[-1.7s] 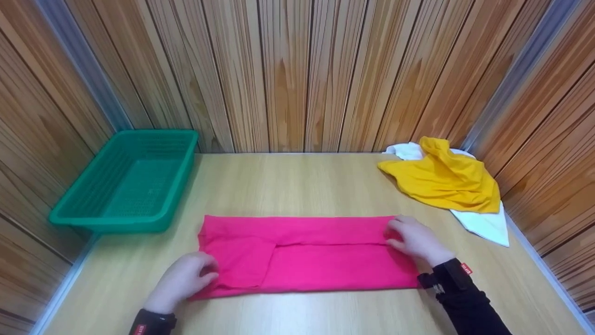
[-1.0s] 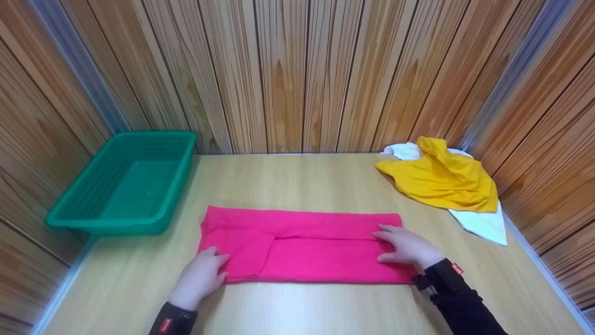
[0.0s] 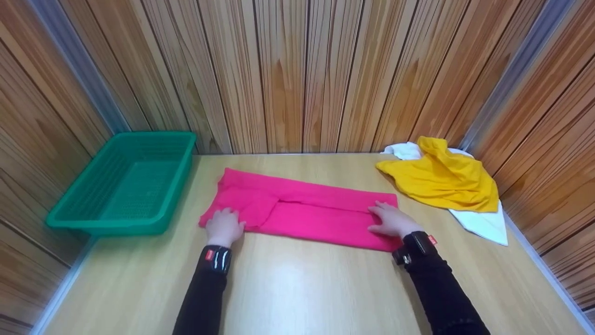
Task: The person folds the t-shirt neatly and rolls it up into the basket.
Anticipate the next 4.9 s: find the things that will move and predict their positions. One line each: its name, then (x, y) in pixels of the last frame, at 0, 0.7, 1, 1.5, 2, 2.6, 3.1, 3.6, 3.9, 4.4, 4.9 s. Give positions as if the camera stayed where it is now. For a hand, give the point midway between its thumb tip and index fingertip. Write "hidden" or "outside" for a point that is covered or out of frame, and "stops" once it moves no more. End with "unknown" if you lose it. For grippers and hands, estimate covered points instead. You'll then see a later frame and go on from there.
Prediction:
pink t-shirt: (303, 210) (303, 206) (303, 206) (303, 205) (300, 200) stops
left hand: (245, 220) (262, 218) (296, 232) (306, 230) (292, 216) (317, 234) (348, 260) (339, 244) (329, 234) (318, 230) (319, 231)
right hand: (373, 218) (371, 214) (372, 214) (370, 219) (362, 227) (355, 211) (345, 209) (347, 217) (343, 224) (332, 236) (327, 201)

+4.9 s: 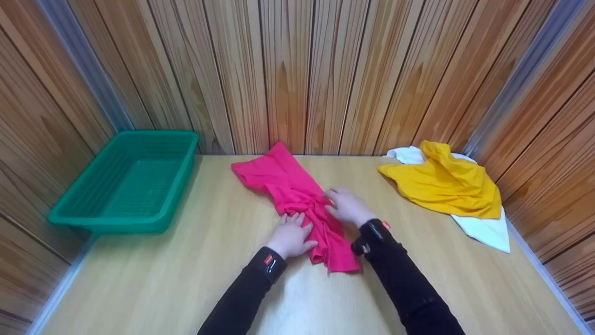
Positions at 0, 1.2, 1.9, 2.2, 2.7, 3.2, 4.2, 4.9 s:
left hand: (320, 233) (315, 232) (311, 229) (308, 232) (293, 244) (291, 259) (290, 262) (273, 250)
right hand: (328, 204) (324, 221) (324, 218) (330, 219) (348, 244) (357, 263) (350, 267) (347, 254)

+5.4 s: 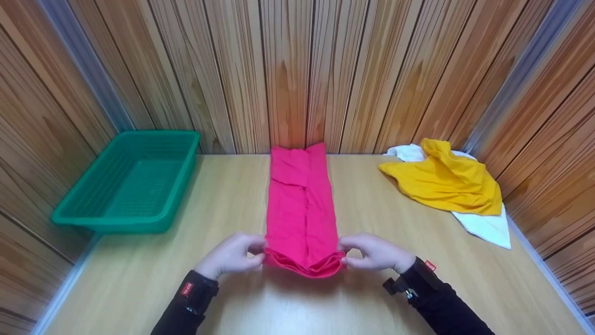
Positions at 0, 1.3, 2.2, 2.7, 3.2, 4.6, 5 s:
left hand: (271, 257) (273, 223) (276, 234) (282, 251) (275, 254) (283, 259) (282, 252)
right hand: (345, 260) (338, 220) (331, 226) (322, 250) (327, 251) (335, 253) (335, 246)

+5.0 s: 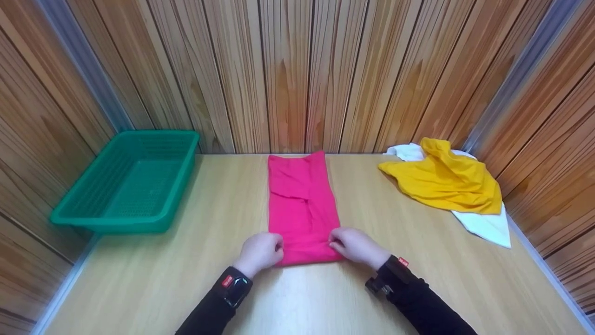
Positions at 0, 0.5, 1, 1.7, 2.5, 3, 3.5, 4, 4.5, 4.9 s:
right hand: (335, 246) (340, 243) (325, 254) (327, 252) (332, 250) (331, 247) (330, 241) (333, 239) (317, 246) (321, 246)

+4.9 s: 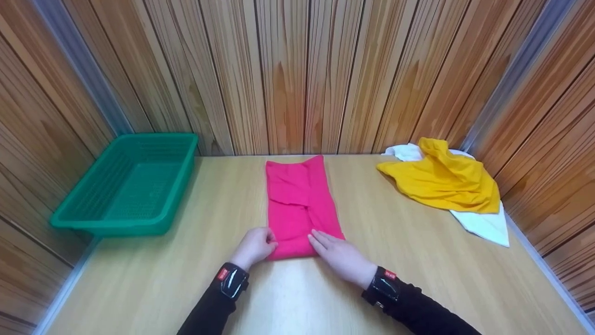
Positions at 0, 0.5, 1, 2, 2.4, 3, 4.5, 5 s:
pink t-shirt: (301, 210) (301, 209) (302, 209) (311, 221) stops
left hand: (278, 246) (279, 249) (278, 250) (285, 256) (285, 253) (284, 252) (287, 259) (289, 255)
right hand: (319, 247) (319, 244) (318, 243) (330, 252) (330, 247) (323, 251) (329, 250) (332, 249)

